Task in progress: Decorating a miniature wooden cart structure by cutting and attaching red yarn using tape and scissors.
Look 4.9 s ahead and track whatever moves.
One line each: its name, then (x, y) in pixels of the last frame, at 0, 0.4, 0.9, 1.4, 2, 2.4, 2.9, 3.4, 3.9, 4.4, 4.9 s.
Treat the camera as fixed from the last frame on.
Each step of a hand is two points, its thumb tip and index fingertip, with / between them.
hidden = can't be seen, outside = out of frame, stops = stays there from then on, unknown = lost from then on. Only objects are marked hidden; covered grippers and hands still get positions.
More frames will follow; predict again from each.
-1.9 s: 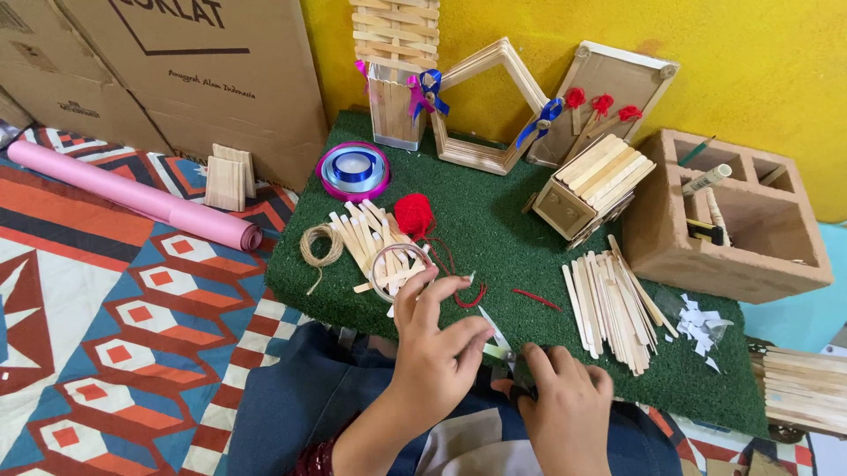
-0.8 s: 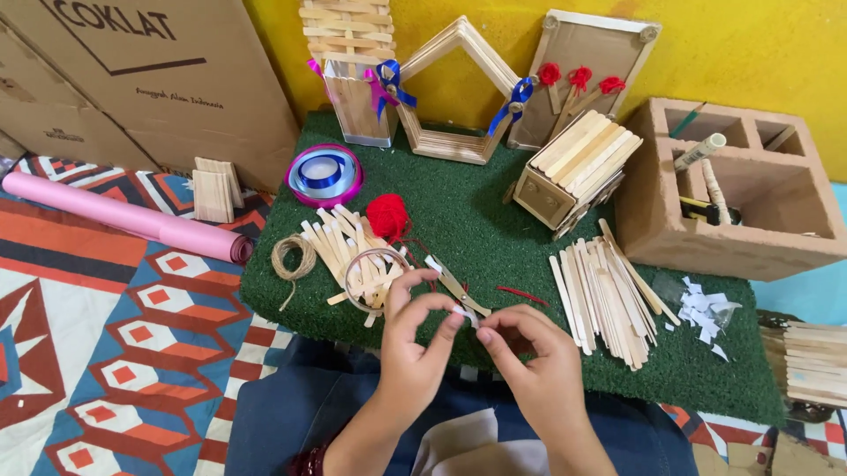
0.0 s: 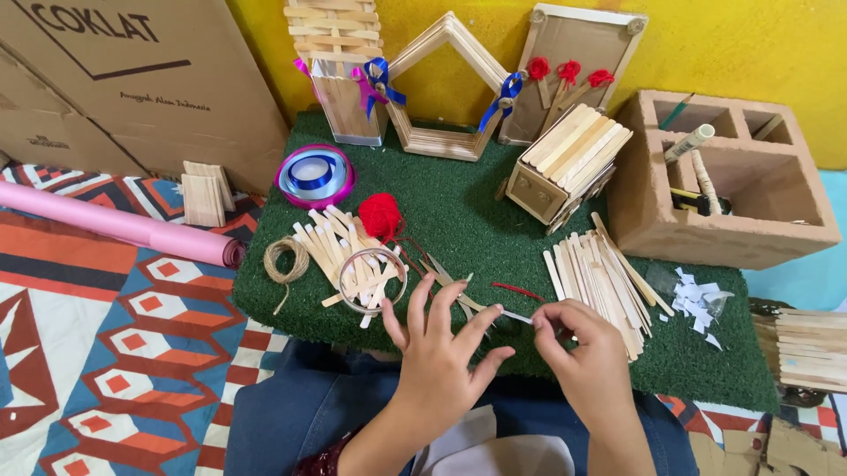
short piece of red yarn: (517, 291) (514, 289) (500, 317) (479, 339) (476, 343) (509, 331) (528, 292) (511, 302) stops
thin white tape strip: (516, 317) (523, 259) (527, 281) (531, 307) (529, 310) (530, 292) (532, 273) (534, 256) (538, 258) (521, 264) (529, 266)
thin white tape strip: (468, 278) (400, 251) (446, 275) (463, 289) (462, 291) (458, 273) (470, 262) (477, 240) (495, 241) stops
left hand: (509, 348)/(497, 309) (454, 320)/(435, 274) (479, 339)/(468, 296) (479, 350)/(488, 344) (473, 351)/(477, 333) (467, 330)/(474, 309) (487, 330)/(481, 319) (482, 301)/(483, 293) (491, 297)/(490, 296) (493, 292)/(494, 287) (489, 291)/(490, 286)
right hand: (539, 330)/(535, 328) (537, 307)/(543, 269) (531, 331)/(563, 290) (512, 360)/(543, 312) (509, 361)/(539, 314) (538, 343)/(562, 299) (549, 306)/(574, 268) (544, 319)/(553, 271) (548, 314)/(556, 271) (546, 298)/(541, 266) (543, 304)/(547, 274)

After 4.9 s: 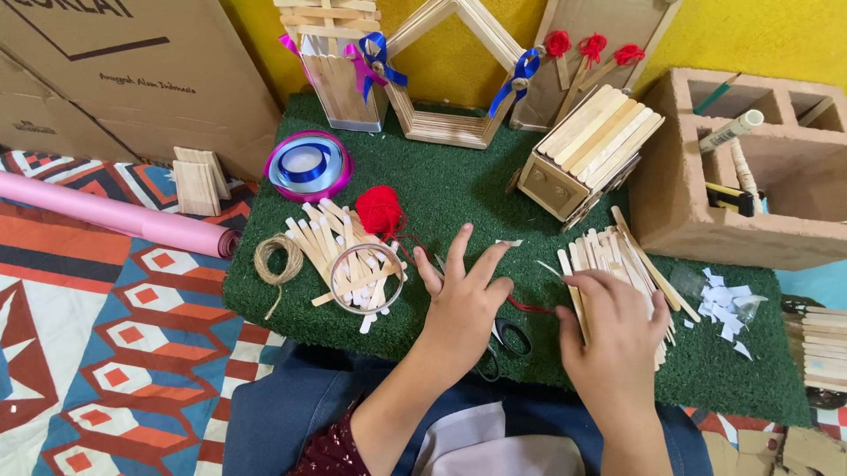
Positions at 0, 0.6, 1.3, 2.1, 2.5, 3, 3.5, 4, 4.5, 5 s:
short piece of red yarn: (529, 308) (522, 305) hidden hidden (543, 310) (543, 310) (543, 310) (543, 310) (543, 312) (538, 335)
thin white tape strip: (549, 270) (516, 300) (514, 301) (515, 301) (523, 305) (527, 307) (527, 308) (522, 304) (527, 306) (528, 323)
thin white tape strip: (510, 242) (511, 246) (509, 247) (514, 247) (513, 247) (519, 254) (533, 257) (546, 260) (559, 263) hidden
left hand: (504, 297)/(504, 290) (504, 298)/(501, 296) (506, 297)/(500, 298) (504, 301)/(501, 300) (501, 299)/(502, 298) (502, 291)/(506, 298) (507, 296)/(514, 303) (494, 288)/(514, 266) (514, 320)/(526, 286) (525, 340)/(526, 334)
right hand: (564, 312)/(571, 281) (531, 312)/(542, 315) (527, 308)/(538, 314) (525, 305)/(546, 316) (570, 303)/(596, 315) (534, 282)/(530, 250) (549, 261)/(549, 270) (610, 303)/(619, 306) (557, 323)/(568, 275) (579, 338)/(591, 309)

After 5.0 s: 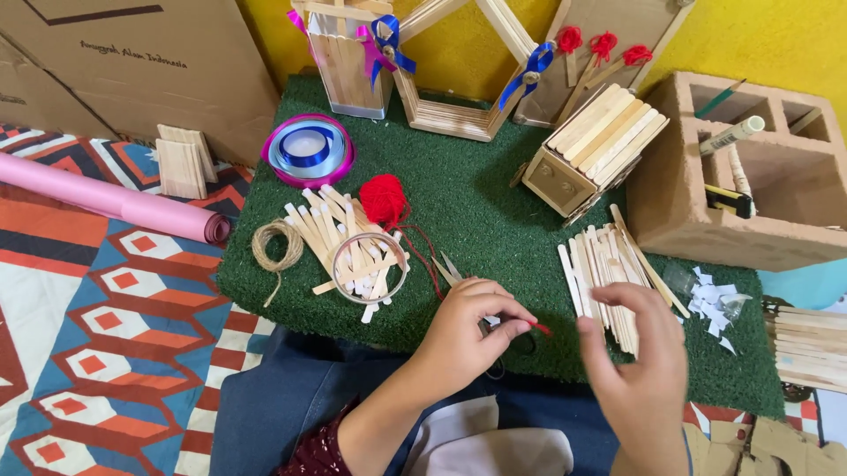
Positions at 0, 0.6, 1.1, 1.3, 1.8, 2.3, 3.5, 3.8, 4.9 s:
short piece of red yarn: (539, 327) (538, 329) (538, 329) (540, 330) (536, 331) (542, 329) (543, 320) (539, 322) (534, 352)
thin white tape strip: (529, 314) (531, 335) (528, 334) (530, 335) (543, 333) (528, 333) (538, 330) (541, 329) (540, 356)
left hand: (526, 331)/(528, 325) (521, 336)/(528, 331) (518, 335)/(531, 331) (520, 336)/(531, 333) (523, 344)/(532, 335) (523, 343)/(534, 334) (528, 343)/(530, 338) (522, 337)/(523, 334) (505, 336)/(530, 311)
right hand: (579, 330)/(593, 302) (549, 339)/(548, 337) (550, 338)/(552, 332) (552, 339)/(553, 332) (576, 336)/(575, 335) (594, 340)/(597, 337) (540, 335)/(551, 324) (601, 309)/(662, 265) (574, 384)/(565, 392)

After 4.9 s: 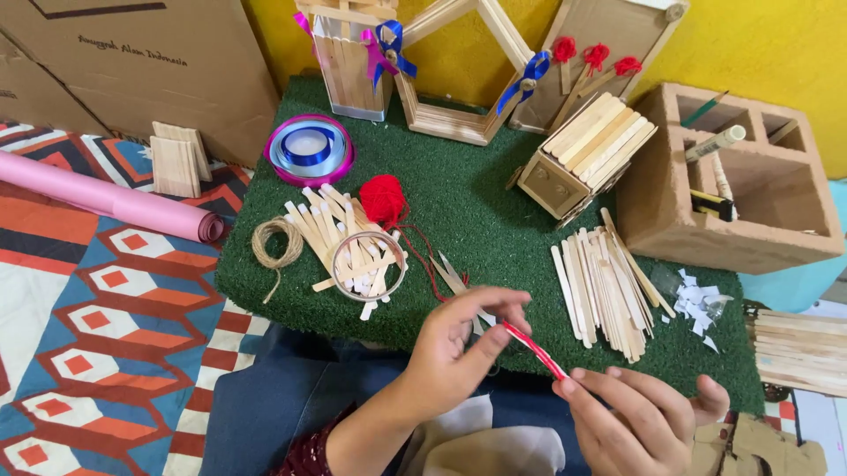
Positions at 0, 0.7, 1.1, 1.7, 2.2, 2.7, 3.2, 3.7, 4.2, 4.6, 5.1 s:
short piece of red yarn: (532, 348) (510, 333) (511, 330) (521, 331) (516, 327) (517, 337) (512, 317) (535, 333) (525, 337) (527, 341) (531, 346)
thin white tape strip: (537, 352) (538, 354) (536, 345) (533, 335) (539, 339) (531, 344) (546, 315) (536, 314) (520, 323) hidden hidden
left hand: (505, 332)/(529, 308) (512, 339)/(510, 333) (522, 350)/(522, 347) (511, 337)/(511, 323) (508, 332)/(507, 318) (510, 337)/(508, 321) (500, 317)/(493, 306) (526, 352)/(514, 329) (523, 351)/(515, 341) (524, 363)/(518, 355) (522, 360)/(512, 357)
right hand: (569, 379)/(560, 387) (557, 396)/(569, 396) (537, 357)/(538, 352) (551, 357)/(555, 351) (560, 360)/(560, 358) (548, 362)/(546, 354) (583, 352)/(594, 338) (541, 353)/(548, 339) (541, 354)/(539, 345) stops

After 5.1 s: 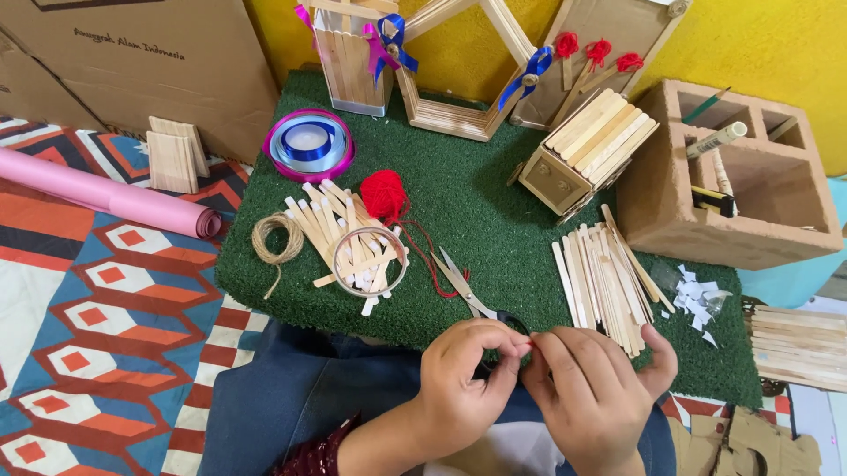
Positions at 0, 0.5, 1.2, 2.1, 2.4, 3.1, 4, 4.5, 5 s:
short piece of red yarn: (531, 340) (535, 343) (535, 351) (535, 349) (535, 349) (538, 352) (539, 361) (528, 329) (529, 321)
left hand: (521, 354)/(512, 351) (524, 354)/(513, 353) (524, 362)/(512, 356) (527, 362)/(513, 352) (528, 369)/(519, 368) (527, 371)/(517, 370) (527, 365)/(512, 356) (504, 325)/(475, 318) (498, 320)/(473, 311)
right hand: (541, 345)/(539, 340) (548, 354)/(541, 347) (546, 356)/(541, 352) (546, 364)/(551, 354) (543, 359)/(545, 354) (546, 362)/(547, 356) (548, 364)/(547, 363) (584, 340)/(583, 336) (596, 339)/(598, 338)

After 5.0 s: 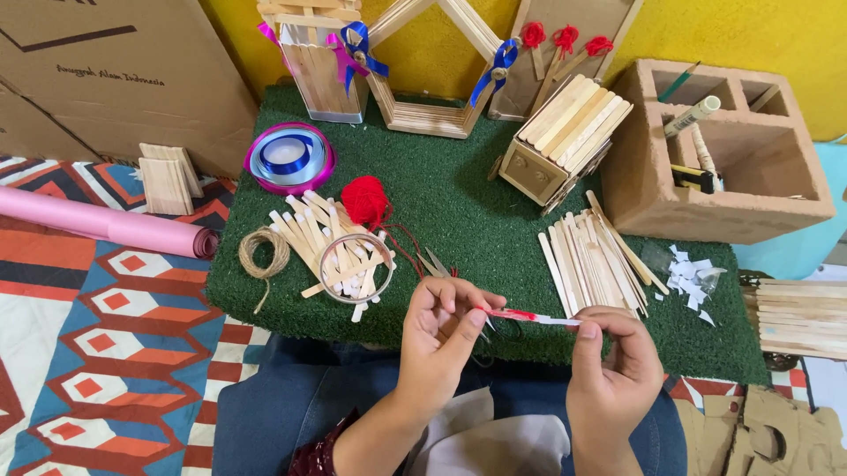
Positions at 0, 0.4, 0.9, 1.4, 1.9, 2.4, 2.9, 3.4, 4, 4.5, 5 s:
short piece of red yarn: (512, 315) (484, 322) (504, 305) (507, 319) (512, 335) (488, 328) (512, 314) (512, 312) (503, 318) stops
thin white tape strip: (555, 321) (504, 342) (534, 301) (519, 347) (540, 351) (503, 339) (539, 318) (537, 308) (507, 316) stops
left hand: (480, 317)/(454, 310) (480, 327)/(467, 307) (486, 332)/(482, 290) (486, 337)/(484, 299) (493, 347)/(498, 315) (475, 319)/(481, 298) (507, 350)/(502, 339) (512, 350)/(511, 344) (511, 349)/(510, 341) (518, 349)/(518, 334) (511, 350)/(511, 336)
right hand: (583, 328)/(584, 326) (580, 327)/(572, 325) (503, 348)/(541, 306) (512, 343)/(519, 322) (511, 349)/(514, 334) (515, 376)/(521, 340) (541, 352)/(543, 337) (530, 357)/(531, 340) (539, 353)/(533, 349) (535, 356)/(529, 347) (528, 368)/(520, 351)

